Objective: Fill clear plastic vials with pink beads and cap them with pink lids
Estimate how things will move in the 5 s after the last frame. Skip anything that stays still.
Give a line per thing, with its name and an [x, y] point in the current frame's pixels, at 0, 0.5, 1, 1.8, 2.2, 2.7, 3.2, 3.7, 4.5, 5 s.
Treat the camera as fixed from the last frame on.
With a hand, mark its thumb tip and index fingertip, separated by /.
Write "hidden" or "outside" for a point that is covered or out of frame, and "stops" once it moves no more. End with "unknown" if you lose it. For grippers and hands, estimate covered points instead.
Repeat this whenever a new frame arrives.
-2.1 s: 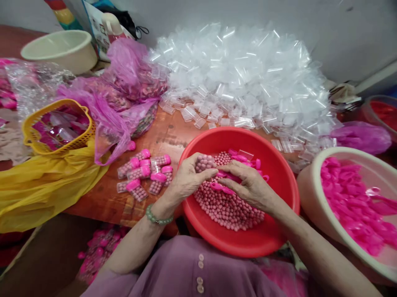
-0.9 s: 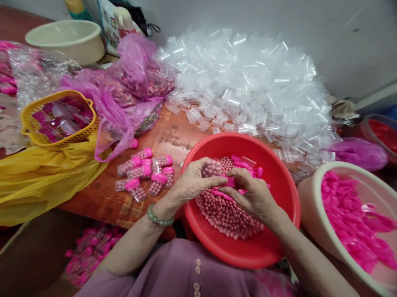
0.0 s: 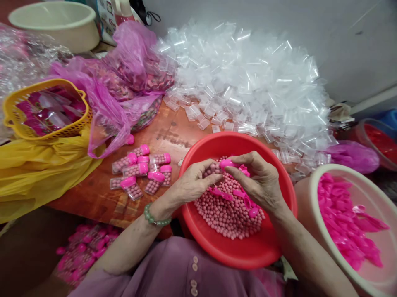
clear vial filled with pink beads: [214, 168] [213, 170] [213, 169] [218, 179] [218, 173] [218, 174] [213, 170] [210, 169] [209, 171] [207, 171]
pink plastic lid: [227, 165] [226, 165] [236, 157] [239, 157] [231, 161] [227, 164] [232, 160] [239, 155] [215, 155] [214, 157]
left hand: [227, 176]/[225, 177] [227, 174]/[223, 177] [223, 180]/[227, 166] [225, 186]/[234, 170] [226, 182]/[238, 172] [227, 182]/[237, 175] [215, 156]/[227, 171] [202, 144]/[228, 164] [212, 152]/[223, 174] [210, 151]/[220, 173]
right hand: [227, 168]/[232, 163] [227, 168]/[231, 165] [235, 157]/[243, 156] [238, 155]/[239, 148] [229, 163]/[230, 154] [225, 168]/[224, 160] [231, 162]/[230, 157] [237, 156]/[239, 148] [214, 156]/[217, 152] [213, 163]/[216, 154]

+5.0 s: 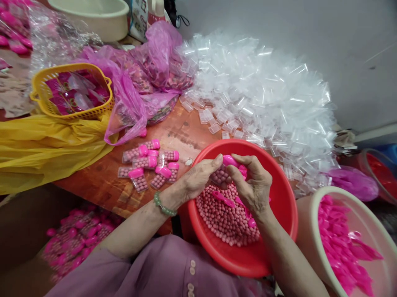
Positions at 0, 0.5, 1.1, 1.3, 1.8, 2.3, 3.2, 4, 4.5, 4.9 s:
clear vial filled with pink beads: [221, 173] [222, 173] [220, 175] [219, 174] [220, 175] [221, 176] [222, 176] [218, 174] [221, 182] [207, 173]
pink plastic lid: [229, 161] [228, 162] [226, 163] [226, 162] [231, 166] [231, 167] [229, 165] [225, 166] [223, 171] [208, 165]
left hand: [228, 155]/[232, 177] [228, 156]/[232, 177] [227, 156]/[234, 177] [225, 155]/[233, 175] [228, 155]/[232, 179] [228, 157]/[231, 182] [228, 155]/[234, 174] [219, 145]/[237, 176] unknown
right hand: [227, 166]/[231, 159] [211, 180]/[223, 154] [212, 180]/[225, 153] [212, 182]/[223, 152] [229, 169]/[231, 162] [230, 171]/[232, 165] [211, 180]/[225, 154] [211, 181]/[222, 155] [206, 187]/[215, 160] [213, 183]/[214, 158]

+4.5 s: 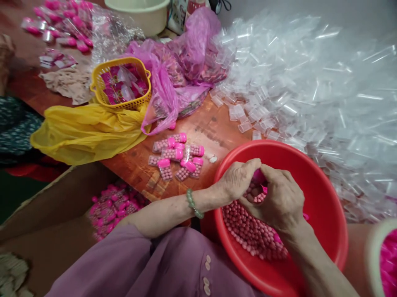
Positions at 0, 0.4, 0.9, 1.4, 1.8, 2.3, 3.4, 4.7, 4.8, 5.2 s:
clear vial filled with pink beads: [255, 186] [239, 174] [186, 149] [186, 153] stops
pink plastic lid: [257, 175] [239, 165] [192, 152] [194, 157] stops
clear plastic vial: hidden [291, 182] [291, 182] [291, 182] [291, 182] [291, 182] [291, 182] [293, 179] [291, 181] [275, 176]
pink plastic lid: hidden hidden [272, 171] [268, 171] [287, 181] [283, 183] hidden hidden hidden hidden
right hand: [234, 189]/[251, 162] [244, 185]/[249, 159] [276, 174]/[274, 170] [268, 172]/[264, 171] [294, 180]/[285, 173] [283, 190]/[280, 183] [300, 207]/[291, 203] [287, 181]/[285, 170] [289, 182]/[285, 173] [277, 172]/[271, 168]

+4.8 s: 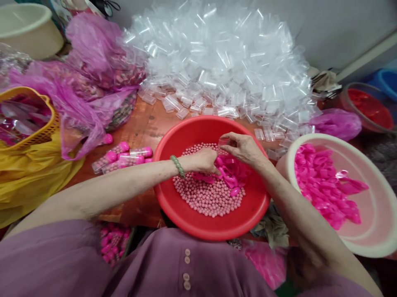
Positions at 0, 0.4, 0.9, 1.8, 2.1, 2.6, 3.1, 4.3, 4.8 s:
clear plastic vial: [225, 144] [216, 145] [203, 149] hidden hidden hidden hidden [177, 160] [176, 163]
left hand: [219, 174]/[216, 162] [240, 199]/[236, 186] [197, 181]/[199, 182] [203, 205]/[206, 205] [199, 207]/[198, 207] [199, 206]/[199, 209] [197, 197]/[195, 178] [187, 168]/[189, 164] [186, 168]/[189, 166]
right hand: [223, 146]/[220, 140] [215, 142]/[212, 140] [203, 150]/[202, 149] [194, 139]/[204, 134] [194, 139]/[202, 139] [175, 173]/[187, 174] [183, 178]/[191, 180] [188, 166]/[181, 154] [180, 171]/[189, 165]

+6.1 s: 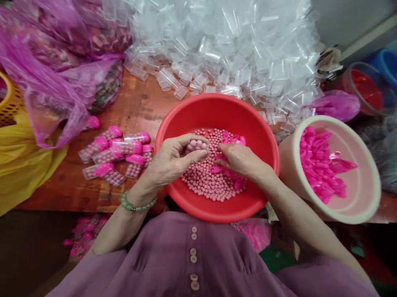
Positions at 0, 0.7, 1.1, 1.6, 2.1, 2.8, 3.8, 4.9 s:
clear plastic vial: [197, 147] [194, 144] [190, 139] [187, 141] [181, 139] [184, 142] [191, 142] [191, 147]
pink plastic lid: hidden [265, 132] [235, 138] [213, 140] [205, 144] [203, 139] [197, 129] [192, 137]
left hand: [211, 152]/[211, 147] [205, 160]/[207, 134] [209, 151]/[201, 131] [209, 152]/[202, 136] [206, 146]/[200, 137] [206, 145]/[201, 143] [207, 143]/[206, 146] [205, 146]/[200, 155]
right hand: [217, 159]/[220, 156] [259, 133]/[267, 128] [238, 140]/[246, 133] [216, 144]/[221, 137] [203, 153]/[205, 144] [205, 140]/[207, 132] [202, 132]/[190, 119] [199, 143]/[187, 131]

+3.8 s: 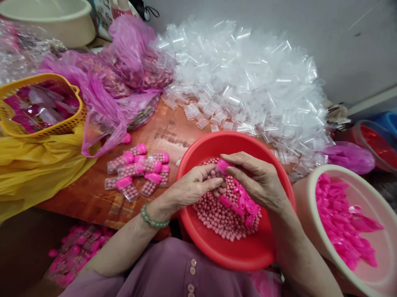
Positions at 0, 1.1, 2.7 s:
clear plastic vial: [215, 176] [214, 179] [207, 180]
pink plastic lid: [223, 166] [218, 172] [210, 164]
left hand: [232, 181]/[229, 182] [228, 183]/[221, 189] [208, 151]/[225, 169]
right hand: [227, 169]/[219, 157] [223, 178]/[215, 167] [199, 184]/[203, 156]

